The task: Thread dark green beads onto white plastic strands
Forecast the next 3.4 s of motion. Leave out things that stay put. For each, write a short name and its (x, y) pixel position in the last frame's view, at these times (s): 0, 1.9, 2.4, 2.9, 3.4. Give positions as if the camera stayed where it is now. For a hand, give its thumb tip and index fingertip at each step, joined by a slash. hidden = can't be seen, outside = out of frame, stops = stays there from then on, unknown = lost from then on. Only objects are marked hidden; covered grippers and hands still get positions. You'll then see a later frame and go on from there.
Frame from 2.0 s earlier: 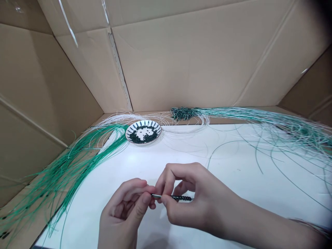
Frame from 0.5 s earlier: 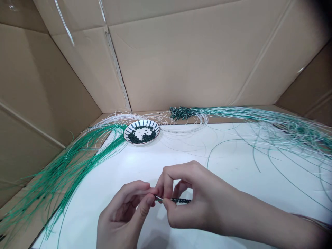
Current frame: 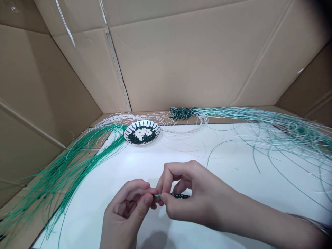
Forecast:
short plastic strand with dark green beads: (172, 196) (155, 191) (151, 182) (153, 185) (146, 181)
left hand: (153, 191)/(147, 186) (145, 185)/(147, 199) unknown
right hand: (157, 207)/(166, 203) (160, 199)/(164, 197) (162, 168)/(156, 178) (182, 179)/(177, 175) (179, 179)/(179, 177)

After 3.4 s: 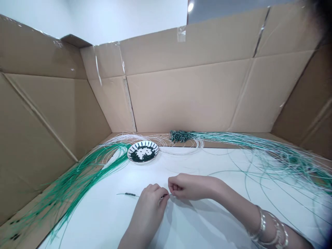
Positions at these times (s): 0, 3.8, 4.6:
short plastic strand with dark green beads: (141, 196) (135, 220) (139, 201)
left hand: (164, 195)/(170, 200) (122, 218)/(129, 223) (117, 211)/(118, 212)
right hand: (170, 198)/(171, 197) (147, 228)/(146, 221) (141, 209)/(152, 200)

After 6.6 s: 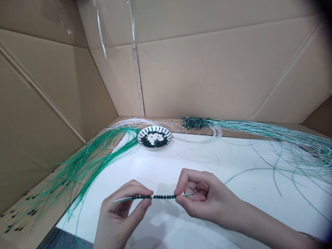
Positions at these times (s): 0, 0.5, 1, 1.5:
short plastic strand with dark green beads: (156, 197) (155, 200) (154, 203) (175, 227)
left hand: (152, 195)/(153, 196) (159, 204)/(156, 191) (133, 213)/(135, 215) outside
right hand: (170, 206)/(180, 200) (168, 209)/(175, 201) (168, 205)/(174, 197) (180, 213)/(184, 208)

